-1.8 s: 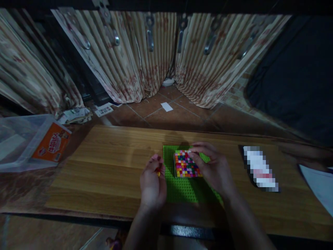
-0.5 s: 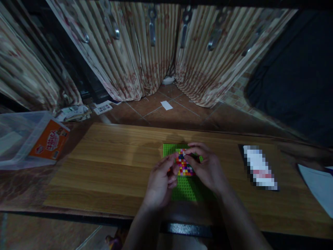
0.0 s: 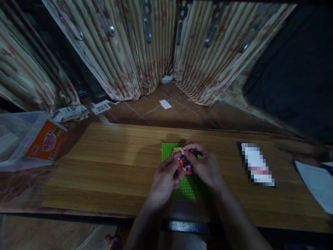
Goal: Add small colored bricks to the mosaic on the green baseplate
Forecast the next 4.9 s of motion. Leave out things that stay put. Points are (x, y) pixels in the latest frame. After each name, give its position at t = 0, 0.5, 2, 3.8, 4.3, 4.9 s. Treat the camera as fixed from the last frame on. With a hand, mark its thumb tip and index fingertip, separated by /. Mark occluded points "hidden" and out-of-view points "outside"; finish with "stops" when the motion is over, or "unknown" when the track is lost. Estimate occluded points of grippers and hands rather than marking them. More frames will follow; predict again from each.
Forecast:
left hand: (181, 158)/(183, 155) (184, 159)/(185, 154) (183, 160)/(186, 156) (174, 156)/(177, 154) (172, 157)/(175, 154) (158, 151)/(168, 151)

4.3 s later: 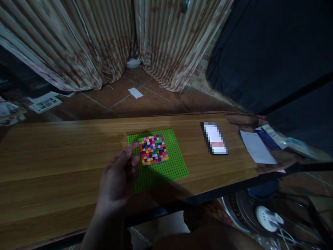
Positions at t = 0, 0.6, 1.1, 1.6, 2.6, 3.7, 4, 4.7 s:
small orange brick: hidden (123, 161) (124, 162) (126, 160) (130, 154) (132, 150) stops
left hand: (133, 152)/(137, 147) (113, 148)/(126, 146) (107, 148)/(127, 143) (111, 145)/(130, 144) (133, 154)/(132, 160) (133, 151)/(133, 160) stops

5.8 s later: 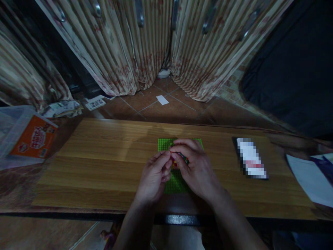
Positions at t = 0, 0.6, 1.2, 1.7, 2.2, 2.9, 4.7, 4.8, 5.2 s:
small orange brick: (171, 151) (170, 151) (183, 146) (181, 146) (175, 146) hidden hidden hidden hidden
left hand: (173, 153)/(169, 160) (174, 153)/(169, 160) (164, 151)/(165, 150) (152, 154)/(152, 151) (160, 155)/(158, 149) (175, 159)/(178, 149) stops

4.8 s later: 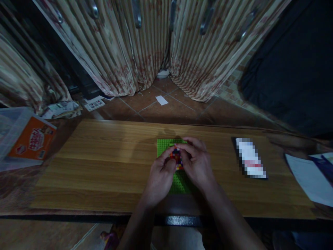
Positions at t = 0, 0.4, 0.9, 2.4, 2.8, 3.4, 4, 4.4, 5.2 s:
right hand: (184, 150)/(174, 147) (185, 149)/(175, 148) (184, 149)/(175, 147) (184, 150)/(175, 148) (184, 150)/(173, 150) (186, 149)/(178, 144) (186, 142)/(183, 143) (188, 143)/(183, 144) (198, 139)/(191, 141)

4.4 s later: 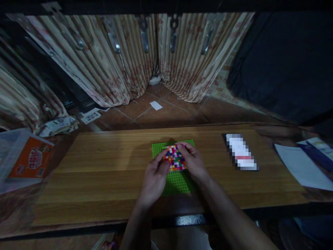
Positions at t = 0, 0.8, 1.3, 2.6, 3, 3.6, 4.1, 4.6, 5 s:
small yellow brick: hidden hidden hidden (187, 174) (177, 165) (186, 155) (192, 146) (184, 145) (181, 145)
magenta brick: hidden (186, 147) (183, 149) (180, 166) (171, 157) (165, 160) (159, 162) stops
small red brick: hidden hidden hidden hidden (174, 161) (165, 165) hidden hidden hidden
left hand: (169, 162)/(169, 151) (169, 162)/(169, 151) (169, 162)/(168, 153) (178, 153)/(183, 157) (169, 154)/(171, 144) (167, 156)/(166, 151) (163, 156)/(163, 153) stops
right hand: (178, 145)/(175, 146) (188, 140)/(183, 143) (185, 148)/(188, 142) (189, 159)/(181, 156) (181, 167)/(177, 165) (187, 153)/(184, 153) (194, 146)/(189, 145) (186, 146)/(179, 140) (184, 147)/(177, 141)

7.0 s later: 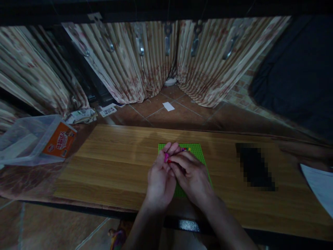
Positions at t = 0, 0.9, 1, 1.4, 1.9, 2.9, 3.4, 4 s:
magenta brick: (166, 158) (159, 160) (159, 160) (159, 160) (159, 160) (158, 160) (162, 161) (167, 162)
small red brick: (170, 161) (190, 151) (190, 151) hidden hidden hidden hidden hidden
left hand: (163, 151)/(170, 144) (161, 154)/(163, 150) (161, 154)/(163, 151) (160, 153)/(163, 151) (159, 153)/(163, 151) (158, 153)/(162, 150) (164, 153)/(167, 150) (164, 152)/(175, 153)
right hand: (171, 164)/(165, 162) (193, 152)/(188, 152) (192, 152)/(188, 151) (194, 151)/(191, 149) (190, 147)/(189, 147) (192, 147)/(187, 149) (191, 149)/(187, 147) (171, 164)/(166, 161)

